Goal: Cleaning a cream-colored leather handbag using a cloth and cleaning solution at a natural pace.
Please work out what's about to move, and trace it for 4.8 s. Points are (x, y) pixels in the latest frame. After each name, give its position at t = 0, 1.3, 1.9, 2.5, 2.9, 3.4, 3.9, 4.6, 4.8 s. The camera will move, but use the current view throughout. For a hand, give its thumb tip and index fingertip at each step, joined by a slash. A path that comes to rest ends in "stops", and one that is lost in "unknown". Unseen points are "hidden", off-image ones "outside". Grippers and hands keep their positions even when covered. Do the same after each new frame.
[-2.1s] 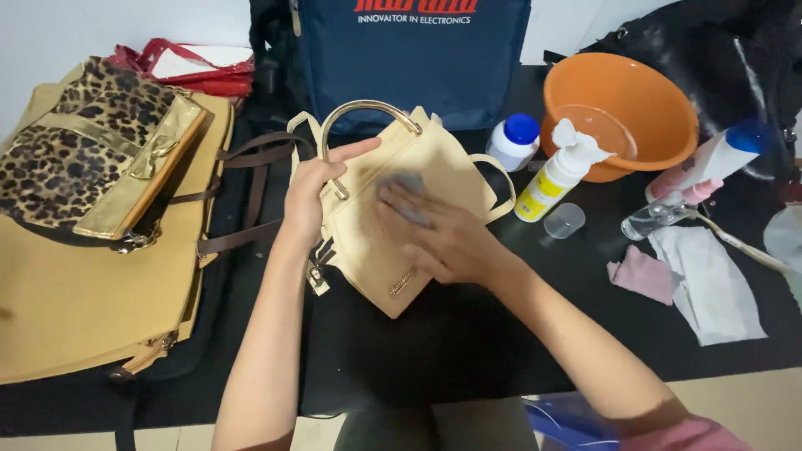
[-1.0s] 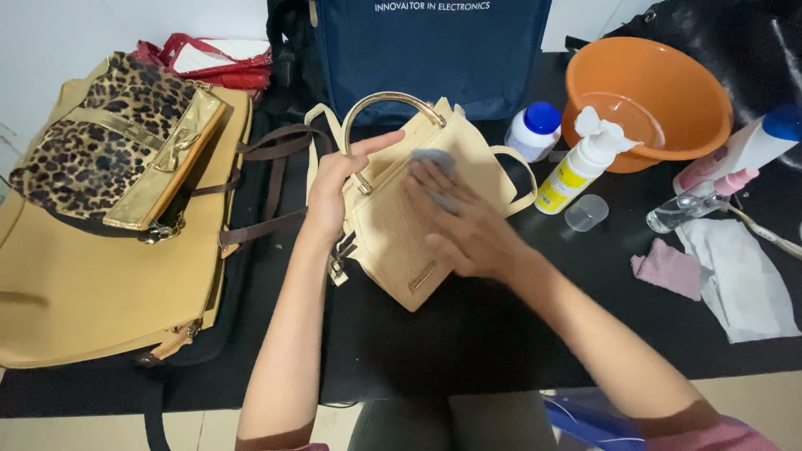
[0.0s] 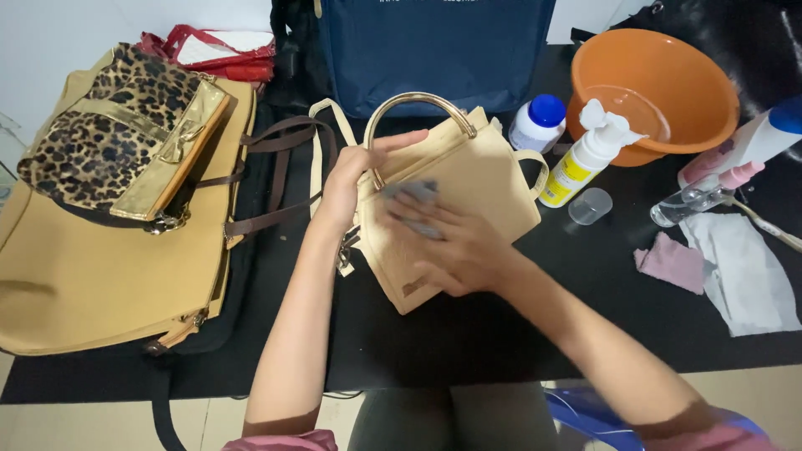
small grey cloth: (414, 204) (426, 215) (452, 218) (489, 191) (460, 196) (454, 183) (410, 215) (403, 263) (435, 201)
left hand: (399, 146)/(425, 124) (386, 163)/(422, 129) (392, 172)/(425, 129) (401, 171)/(427, 128) (398, 169)/(424, 126) (393, 178)/(425, 131) (387, 169)/(418, 126) (380, 167)/(410, 124) (378, 167)/(410, 124)
right hand: (412, 274)/(383, 230) (422, 283)/(401, 241) (448, 278)/(426, 234) (474, 240)/(467, 186) (445, 242)/(439, 188) (437, 238)/(426, 194) (404, 281)/(385, 231) (415, 322)/(381, 284) (427, 262)/(408, 217)

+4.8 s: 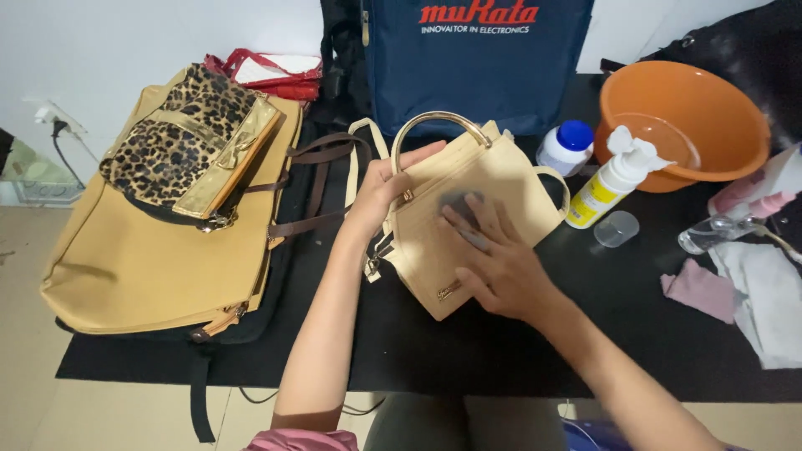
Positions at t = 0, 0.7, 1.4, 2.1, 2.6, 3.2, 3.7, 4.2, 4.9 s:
small grey cloth: (462, 214) (423, 237) (441, 289) (465, 248) (456, 271) (485, 268) (477, 290) (434, 293) (442, 264)
right hand: (452, 271)/(437, 228) (406, 304)/(389, 256) (442, 341)/(416, 297) (465, 303)/(442, 262) (472, 324)/(442, 292) (486, 332)/(463, 289) (473, 354)/(457, 298) (431, 372)/(412, 306) (442, 329)/(422, 276)

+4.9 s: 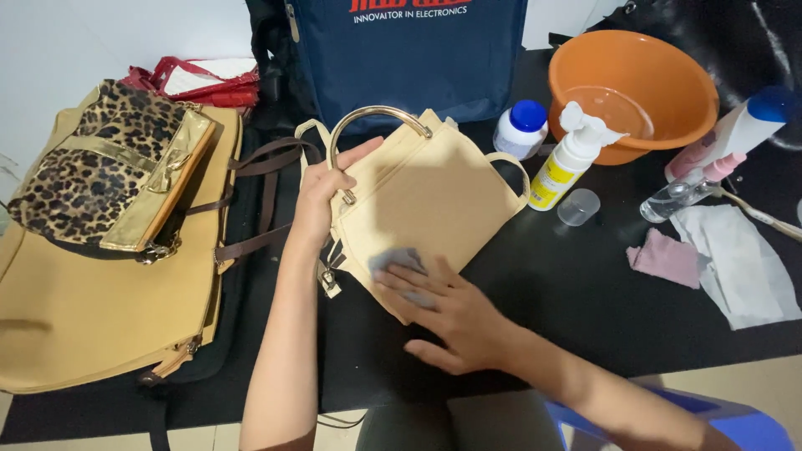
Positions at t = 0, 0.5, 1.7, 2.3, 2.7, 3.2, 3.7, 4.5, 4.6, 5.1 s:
small grey cloth: (400, 272) (438, 192) (503, 200) (453, 224) (490, 161) (431, 268) (489, 223) (508, 227) (492, 253) (484, 253)
left hand: (351, 182)/(381, 142) (352, 185)/(374, 142) (357, 195)/(380, 146) (359, 196)/(379, 150) (359, 204)/(382, 152) (353, 195)/(385, 146) (360, 197)/(394, 149) (363, 198)/(392, 147) (364, 198)/(395, 148) (356, 196)/(387, 149)
right hand: (407, 341)/(380, 288) (431, 252)/(415, 213) (500, 240)/(482, 202) (452, 280)/(431, 234) (477, 204)/(469, 162) (441, 330)/(416, 282) (470, 264)/(471, 221) (479, 244)/(504, 215) (455, 275)/(486, 239) (447, 288)/(453, 274)

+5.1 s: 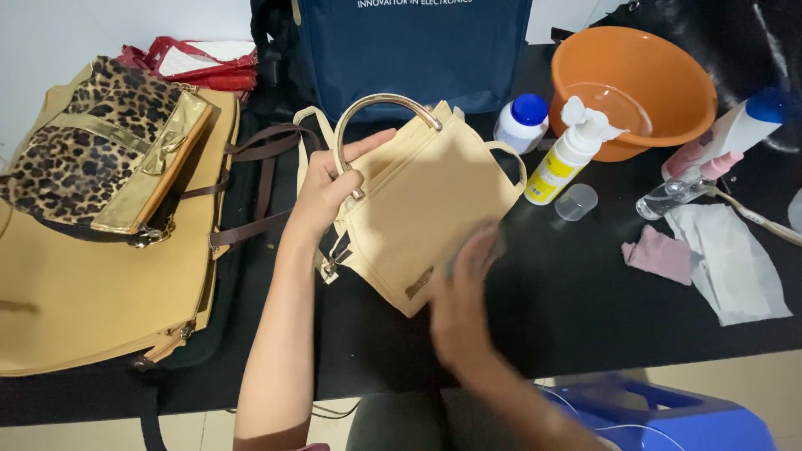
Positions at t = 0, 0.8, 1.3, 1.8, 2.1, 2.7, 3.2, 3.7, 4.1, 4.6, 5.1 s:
small grey cloth: (484, 244) (453, 255) (464, 156) (398, 214) (363, 235) (401, 294) (484, 233) (428, 275) (430, 278) (392, 299) (397, 257)
right hand: (446, 279)/(452, 266) (447, 302)/(434, 261) (451, 207)/(436, 163) (390, 291)/(363, 235) (386, 307)/(339, 271) (436, 355)/(386, 329) (497, 279)/(470, 255) (438, 345)/(404, 298) (431, 351)/(404, 297) (393, 364)/(371, 312) (386, 327)/(365, 273)

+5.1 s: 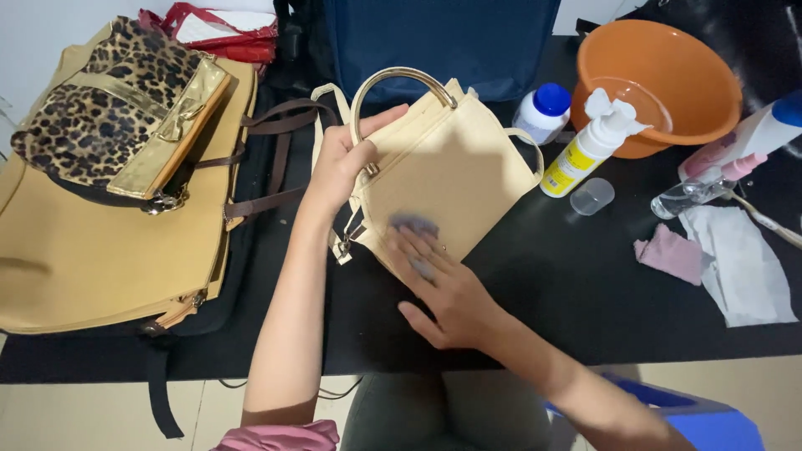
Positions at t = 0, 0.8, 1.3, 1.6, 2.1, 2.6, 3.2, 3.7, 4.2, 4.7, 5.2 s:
small grey cloth: (415, 236) (449, 178) (418, 202) (419, 153) (395, 186) (432, 222) (445, 233) (425, 228) (534, 222) (420, 268) (445, 220)
left hand: (374, 155)/(404, 108) (375, 152)/(402, 107) (370, 156)/(395, 114) (361, 153)/(386, 115) (371, 146)/(401, 106) (373, 147)/(402, 104) (371, 148)/(402, 105) (378, 149)/(410, 101) (368, 143)/(395, 98) (362, 143)/(393, 105) (371, 145)/(402, 104)
right hand: (399, 305)/(382, 250) (446, 233)/(429, 189) (427, 259)/(401, 225) (407, 229)/(394, 186) (394, 256)/(366, 207) (447, 276)/(413, 243) (461, 290)/(431, 255) (429, 292)/(399, 252) (569, 229)/(551, 183) (432, 313)/(406, 278) (424, 288)/(414, 239)

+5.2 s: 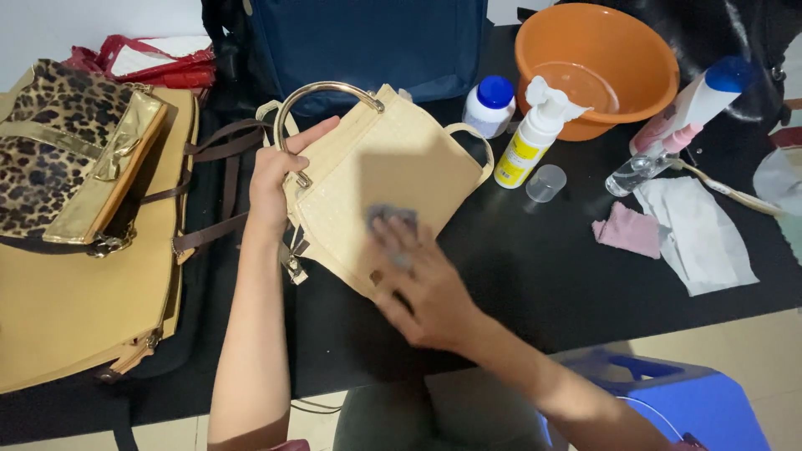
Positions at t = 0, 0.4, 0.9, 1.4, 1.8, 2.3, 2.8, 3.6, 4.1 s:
cream leather handbag with gold handle: (380, 193) (383, 196) (387, 199) (391, 204) (392, 207) (389, 211) (396, 208) (403, 211) (405, 216)
small grey cloth: (393, 229) (466, 200) (406, 208) (472, 153) (370, 227) (463, 134) (433, 151) (339, 248) (371, 288)
left hand: (305, 164)/(335, 117) (307, 167)/(336, 119) (316, 168)/(347, 118) (320, 178)/(348, 132) (323, 173)/(360, 132) (337, 181)/(370, 130) (339, 180)/(372, 129) (334, 180)/(368, 134) (342, 180)/(380, 130)
right hand: (380, 300)/(365, 251) (455, 253)/(446, 211) (389, 285)/(377, 228) (451, 202)/(450, 157) (358, 309)/(339, 246) (451, 189)/(440, 138) (403, 208)/(406, 149) (343, 323)/(308, 274) (405, 348)/(355, 326)

